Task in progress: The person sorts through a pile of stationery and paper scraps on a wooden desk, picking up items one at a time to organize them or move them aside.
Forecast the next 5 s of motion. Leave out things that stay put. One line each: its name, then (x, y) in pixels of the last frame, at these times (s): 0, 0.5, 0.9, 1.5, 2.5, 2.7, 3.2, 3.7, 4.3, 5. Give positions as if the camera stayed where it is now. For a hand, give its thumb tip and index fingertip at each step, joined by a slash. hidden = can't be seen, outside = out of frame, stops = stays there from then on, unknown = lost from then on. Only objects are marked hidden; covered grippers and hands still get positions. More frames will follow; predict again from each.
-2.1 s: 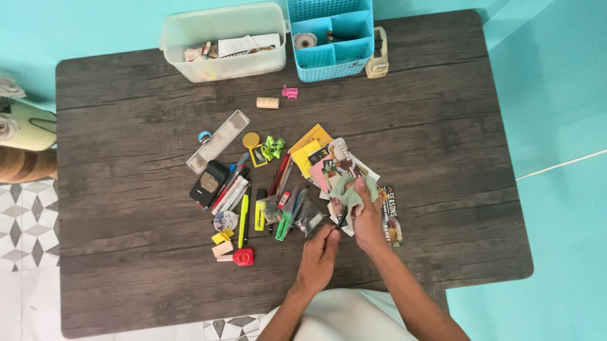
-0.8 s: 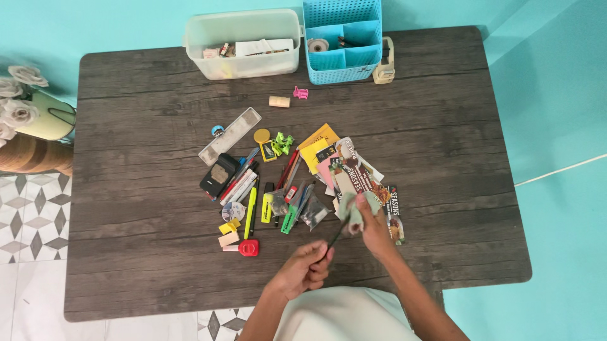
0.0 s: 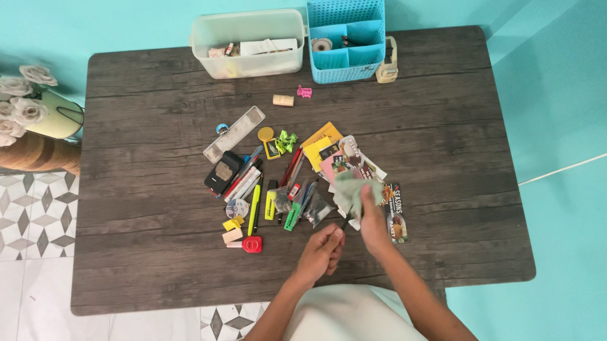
green and pink cloth: (354, 191) (344, 203) (330, 221) (335, 234) (328, 200) (345, 198) (384, 219) (399, 142) (359, 74) (361, 85)
dark green pencil: (345, 222) (349, 233) (352, 244) hidden (342, 179) (335, 181) (319, 185) (361, 111) hidden hidden
left hand: (339, 231)/(340, 245) (342, 232)/(342, 245) (316, 210)/(307, 204) (322, 217)/(322, 209) (314, 214)/(312, 205) (314, 213)/(303, 211) (295, 204)/(290, 200) (349, 129)/(344, 122) (352, 23)/(348, 19) (346, 56)/(351, 31)
right hand: (364, 191)/(345, 196) (362, 183)/(351, 183) (340, 213)/(329, 198) (328, 218)/(323, 223) (322, 238)/(307, 205) (343, 216)/(330, 196) (382, 192)/(386, 200) (356, 131)/(352, 115) (360, 39)/(356, 26) (368, 53)/(371, 37)

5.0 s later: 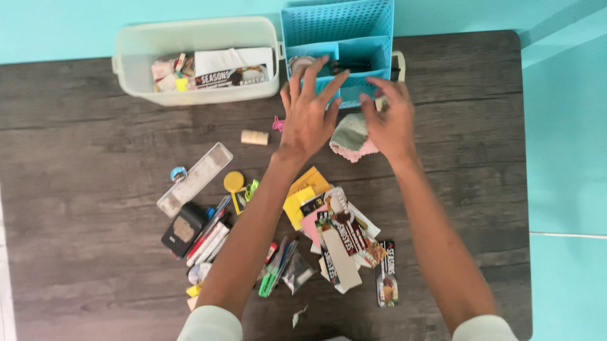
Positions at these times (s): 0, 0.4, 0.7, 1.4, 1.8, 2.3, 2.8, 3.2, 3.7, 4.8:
green and pink cloth: (352, 137) (347, 245) (322, 295) (299, 288) (305, 278) (315, 261) (335, 234) (340, 227) (317, 244) (320, 288)
dark pencil: (232, 258) (232, 258) (232, 258) (239, 234) (242, 239) (282, 270) (326, 304) (327, 304) (311, 276) (289, 254)
red correction tape: (221, 310) (221, 310) (221, 310) (218, 319) (215, 325) (223, 316) stops
left hand: (335, 103)/(343, 76) (351, 257)/(341, 218) (309, 284)/(308, 276) (242, 250)/(239, 236) (250, 256)/(246, 243) (306, 296)/(312, 287) (323, 302)/(326, 289) (325, 303)/(328, 289) (311, 285)/(312, 265) (282, 270)/(284, 252)
right hand: (364, 98)/(368, 78) (350, 230)/(355, 208) (331, 303)/(331, 283) (304, 293)/(305, 271) (310, 281)/(314, 249) (318, 266)/(310, 241) (338, 251)/(329, 228) (343, 243)/(338, 220) (312, 285)/(329, 253) (333, 305)/(347, 261)

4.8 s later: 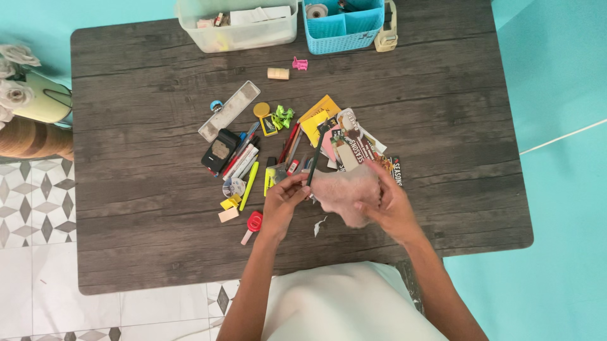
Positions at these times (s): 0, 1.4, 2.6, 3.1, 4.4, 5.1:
green and pink cloth: (344, 192) (338, 187) (349, 173) (351, 175) (351, 175) (338, 186)
dark pencil: (315, 159) hidden (338, 207) stops
left hand: (308, 189)/(309, 175) (335, 218)/(339, 209) (335, 216)/(329, 207) (333, 210)/(328, 204) (333, 213)/(317, 211) (334, 208)/(321, 203)
right hand: (357, 205)/(367, 165) (351, 170)/(341, 168) (371, 157)/(358, 155) (373, 158)/(359, 158) (374, 159)/(360, 157) (356, 172)/(345, 173)

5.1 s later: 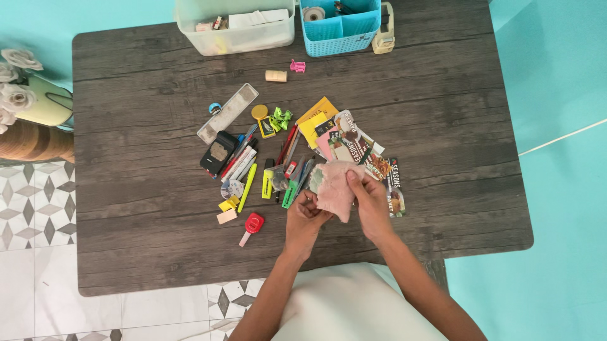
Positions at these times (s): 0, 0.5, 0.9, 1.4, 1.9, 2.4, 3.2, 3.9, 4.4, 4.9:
green and pink cloth: (335, 188) (344, 177) (333, 190) (339, 184) (328, 197) (335, 189) (327, 197) (340, 217) (354, 242) (373, 235)
dark pencil: (332, 208) (331, 208) hidden hidden hidden hidden (343, 184) (333, 203) (326, 216) (328, 213)
left hand: (331, 210)/(318, 204) (325, 217)/(312, 217) (324, 218)/(311, 215) (326, 217)/(312, 215) (327, 216)/(314, 208) (328, 211)/(317, 207) (325, 214)/(317, 200) (312, 210)/(310, 194) (316, 220)/(318, 208) (303, 216)/(305, 205)
right hand: (353, 174)/(342, 175) (365, 163)/(353, 163) (350, 177)/(339, 178) (357, 169)/(345, 169) (345, 183)/(335, 182) (352, 175)/(345, 168) (346, 182)/(336, 179) (344, 191)/(337, 202) (337, 225)/(351, 231) (357, 212)/(363, 223)

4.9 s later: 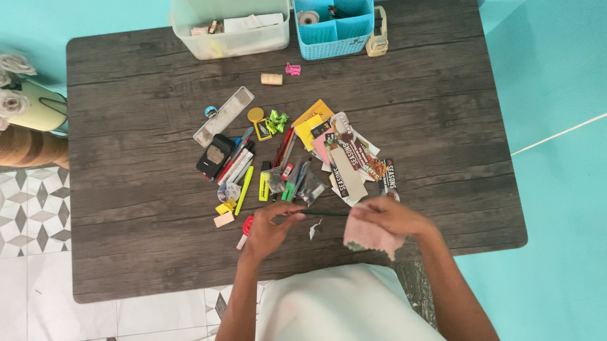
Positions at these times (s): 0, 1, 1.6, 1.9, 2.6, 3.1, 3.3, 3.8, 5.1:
green and pink cloth: (371, 235) (335, 172) (343, 168) (344, 172) (340, 194) (384, 174) (392, 177) (365, 190) (363, 195)
dark pencil: (326, 214) (319, 189) (325, 189) (325, 192) (327, 208) (336, 190) (330, 184) (332, 195) (333, 194)
left hand: (301, 217)/(303, 207) (314, 197)/(317, 200) (311, 199)/(316, 201) (313, 201)/(317, 205) (322, 209)/(325, 213) (302, 208)/(308, 212) (297, 205)/(303, 208) (313, 214)/(310, 209) (310, 206)/(309, 205)
right hand: (354, 213)/(361, 223) (338, 195)/(334, 169) (344, 189)/(346, 161) (351, 182)/(351, 161) (343, 196)/(348, 180) (390, 170)/(390, 164) (415, 168)/(397, 161) (380, 174)/(373, 166) (377, 175)/(366, 166)

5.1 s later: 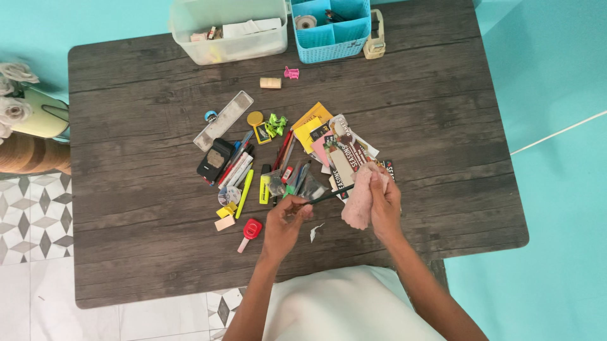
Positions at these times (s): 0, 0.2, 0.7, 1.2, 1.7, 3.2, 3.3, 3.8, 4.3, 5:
green and pink cloth: (362, 195) (357, 191) (343, 198) (346, 187) (348, 180) (336, 221) (349, 206) (335, 189) (338, 194) (331, 198)
dark pencil: (332, 195) (329, 198) (328, 203) (327, 208) (326, 213) (296, 199) (297, 197) (324, 208) (326, 194) (320, 186)
left hand: (310, 207)/(309, 206) (313, 208)/(313, 208) (326, 216)/(327, 217) (331, 217)/(328, 218) (330, 217)/(327, 219) (294, 188)/(297, 174) (294, 189)/(297, 173) (322, 200)/(325, 176) (323, 199)/(322, 180) (320, 198)/(320, 177)
right hand: (376, 175)/(365, 167) (369, 179)/(363, 168) (349, 187)/(337, 178) (347, 183)/(341, 177) (353, 176)/(344, 172) (341, 218)/(340, 197) (350, 204)/(363, 178) (336, 185)/(342, 166) (337, 189)/(340, 175) (328, 193)/(326, 180)

